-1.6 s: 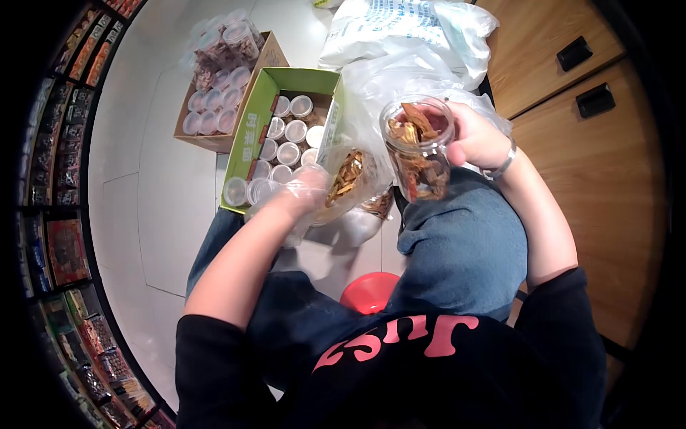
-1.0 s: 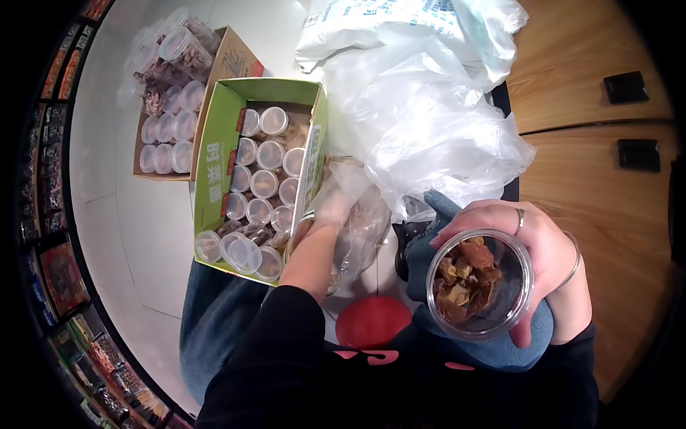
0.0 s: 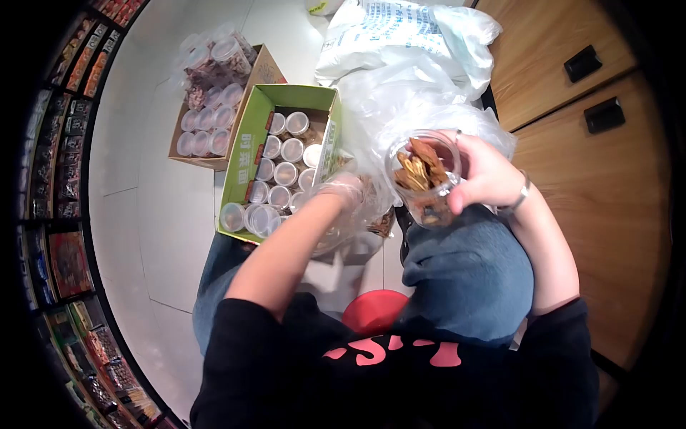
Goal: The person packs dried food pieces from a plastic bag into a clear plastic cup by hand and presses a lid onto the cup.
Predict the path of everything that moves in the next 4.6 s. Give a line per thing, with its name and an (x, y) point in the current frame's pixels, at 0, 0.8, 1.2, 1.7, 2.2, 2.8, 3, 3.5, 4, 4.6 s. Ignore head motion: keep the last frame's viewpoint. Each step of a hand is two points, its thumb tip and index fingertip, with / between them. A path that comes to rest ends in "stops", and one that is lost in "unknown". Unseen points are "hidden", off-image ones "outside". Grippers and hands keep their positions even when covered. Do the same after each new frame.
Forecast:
clear plastic cup: (426, 177) (353, 226) (353, 226) (357, 227) (353, 218) (375, 193) (405, 186) (435, 173) (453, 158) (443, 161)
dried food piece: hidden (304, 190) (333, 201) (342, 213) (336, 202) hidden hidden hidden hidden hidden
left hand: (350, 203)/(346, 197) (328, 216)/(319, 188) (318, 229)/(325, 182) (328, 228)/(334, 197) (296, 203)/(304, 179) (251, 145)/(256, 130) (310, 210)/(307, 204) (350, 211)/(344, 207) (358, 199)/(355, 198) (347, 208)/(346, 207)
right hand: (443, 212)/(409, 145) (347, 246)/(325, 191) (347, 244)/(327, 191) (350, 243)/(331, 191) (353, 243)/(325, 183) (378, 211)/(353, 151) (412, 204)/(387, 144) (466, 220)/(418, 150) (480, 199)/(435, 143) (460, 189)/(429, 137)

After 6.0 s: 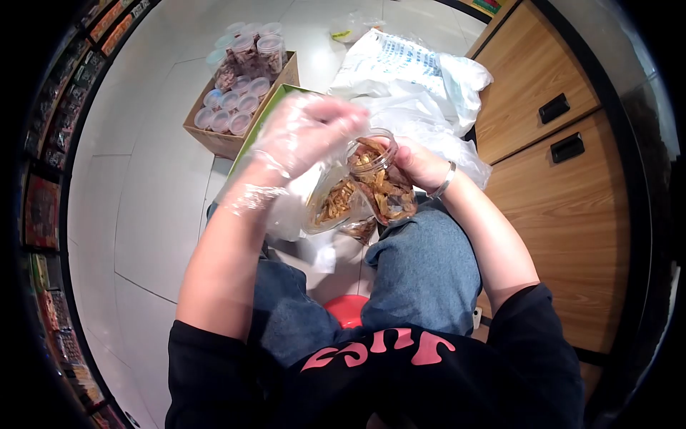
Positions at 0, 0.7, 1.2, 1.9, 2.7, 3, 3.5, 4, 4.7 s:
clear plastic cup: (382, 177) (393, 171) (425, 160) (447, 150) (400, 176) (391, 183) (382, 189) (384, 177) (365, 192)
dried food piece: hidden hidden hidden hidden (352, 132) (381, 152) (376, 172) hidden hidden
left hand: (358, 124)/(358, 123) (365, 160)/(372, 149) (325, 187)/(325, 184) (338, 209)/(337, 209) (322, 125)/(326, 111) (355, 150)/(364, 139) (364, 160)/(375, 155) (360, 135)/(376, 125) (290, 79)/(293, 72)
right hand: (401, 149)/(352, 151) (411, 152)/(364, 142) (456, 150)/(411, 135) (483, 158)/(429, 147) (441, 140)/(369, 143) (424, 153)/(361, 156) (402, 173)/(352, 158) (419, 147)/(357, 142) (394, 161)/(358, 143)

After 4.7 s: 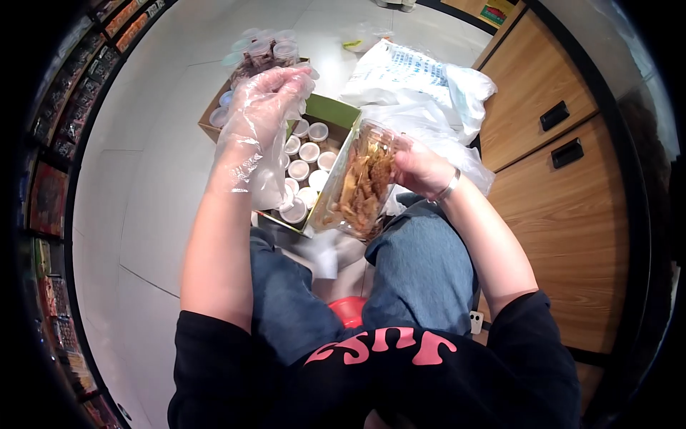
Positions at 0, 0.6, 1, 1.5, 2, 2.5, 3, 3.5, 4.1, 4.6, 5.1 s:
clear plastic cup: (367, 182) (313, 264) (301, 264) stops
round translucent plastic lid: (279, 197) (279, 197) (272, 195) (283, 187) (318, 258) stops
left hand: (303, 80)/(306, 75) (181, 169)/(187, 159) (187, 162)/(192, 149) (190, 162)/(196, 146) (200, 162)/(207, 147) (203, 160)/(211, 145) (208, 158)/(215, 142) (214, 156)/(221, 145) stops
right hand: (393, 154)/(362, 141) (340, 294)/(319, 235) (288, 214)/(258, 192) (284, 203)/(281, 173) (335, 278)/(307, 256) (332, 281)/(290, 262) (321, 289)/(294, 245) (339, 265)/(291, 268) (312, 280)/(313, 244) (305, 283)/(307, 240) (335, 277)/(293, 255)

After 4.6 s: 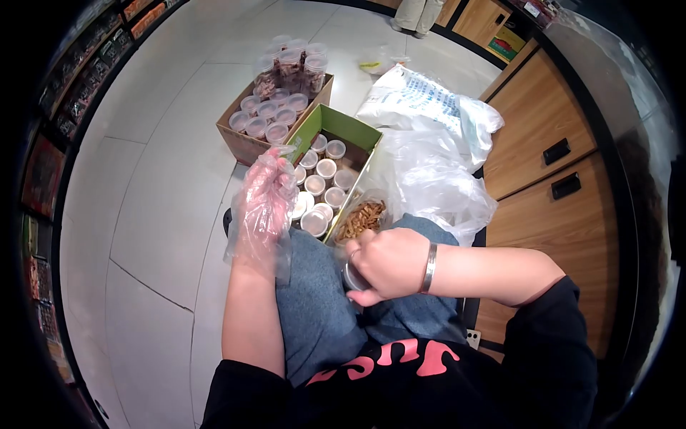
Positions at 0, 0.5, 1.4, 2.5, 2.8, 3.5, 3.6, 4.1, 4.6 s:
clear plastic cup: (356, 278) (356, 278) (363, 257) (351, 154) (351, 157) (365, 157) stops
round translucent plastic lid: (359, 272) (364, 274) (365, 252) (353, 148) (352, 152) (365, 155) stops
left hand: (265, 160)/(274, 151) (269, 161)/(277, 151) (275, 159)/(282, 151) (191, 162)/(200, 157) (208, 157)/(217, 152) (331, 140)/(327, 131) (335, 146)/(332, 134) (365, 145)/(381, 149) (415, 162)/(386, 127)
right hand: (357, 295)/(357, 254) (388, 289)/(347, 268) (357, 274)/(363, 230) (359, 155)/(351, 143) (352, 160)/(351, 148) (308, 295)/(325, 260) (323, 272)/(344, 242) (355, 278)/(359, 272) (367, 274)/(367, 271)

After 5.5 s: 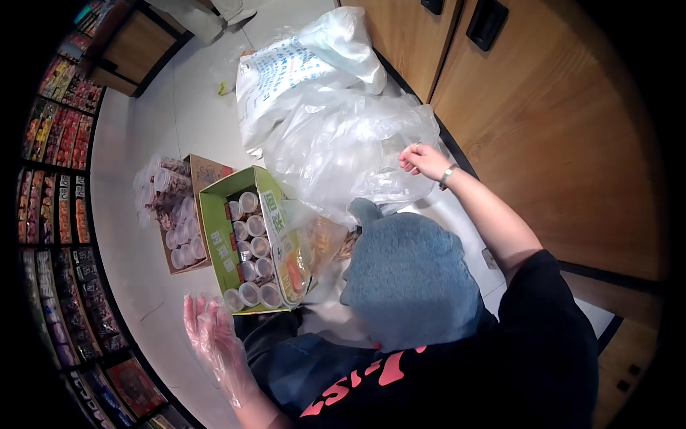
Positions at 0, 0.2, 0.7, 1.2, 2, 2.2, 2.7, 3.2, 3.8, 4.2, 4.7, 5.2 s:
clear plastic cup: hidden hidden hidden hidden (428, 190) (460, 188) (358, 369) (329, 360) stops
round translucent plastic lid: hidden hidden hidden hidden (427, 167) (486, 172) (370, 377) (334, 377) (305, 404) (308, 402) (323, 399) (242, 382)
left hand: (208, 316)/(188, 297) (214, 299)/(198, 286) (239, 276)/(229, 269) (248, 280)/(239, 269) (247, 289)/(238, 272) (237, 313)/(227, 292) (213, 406)/(197, 382) (198, 377)/(189, 356) (204, 379)/(192, 361) (204, 380)/(192, 364) (203, 382)/(194, 365) (202, 389)/(189, 374)
right hand: (401, 155)/(399, 163) (379, 151)/(381, 150) (379, 132)/(383, 133) (383, 122)/(385, 124) (435, 220)/(428, 207) (442, 227)/(437, 192) (360, 375)/(317, 378) (345, 363)/(291, 352) (337, 415)/(295, 419) (326, 412)/(316, 411) (344, 408)/(302, 389) (265, 385)/(241, 390)

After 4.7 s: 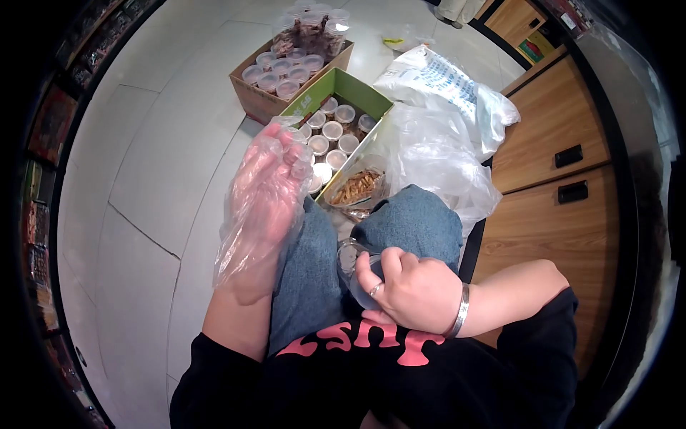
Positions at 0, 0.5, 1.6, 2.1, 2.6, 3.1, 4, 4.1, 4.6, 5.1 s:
clear plastic cup: (356, 266) (356, 266) (356, 266) (356, 266) (356, 266) (356, 266) (356, 266) (356, 266) (356, 266) (331, 273)
round translucent plastic lid: (371, 285) (378, 190) (298, 164) stops
left hand: (271, 148)/(275, 128) (241, 154)/(249, 126) (194, 159)/(202, 137) (190, 155)/(194, 142) (182, 163)/(188, 147) (185, 163)/(189, 149) (203, 174)/(211, 144) (207, 173)/(216, 142) (223, 165)/(232, 138) (230, 163)/(238, 137)
right hand: (375, 310)/(365, 258) (399, 214)/(379, 193) (357, 121)/(353, 111) (359, 130)/(360, 118) (350, 134)/(359, 119) (354, 129)/(362, 121) (525, 355)/(573, 390) (525, 359)/(560, 396) (457, 340)/(478, 354) (356, 295)/(335, 239)

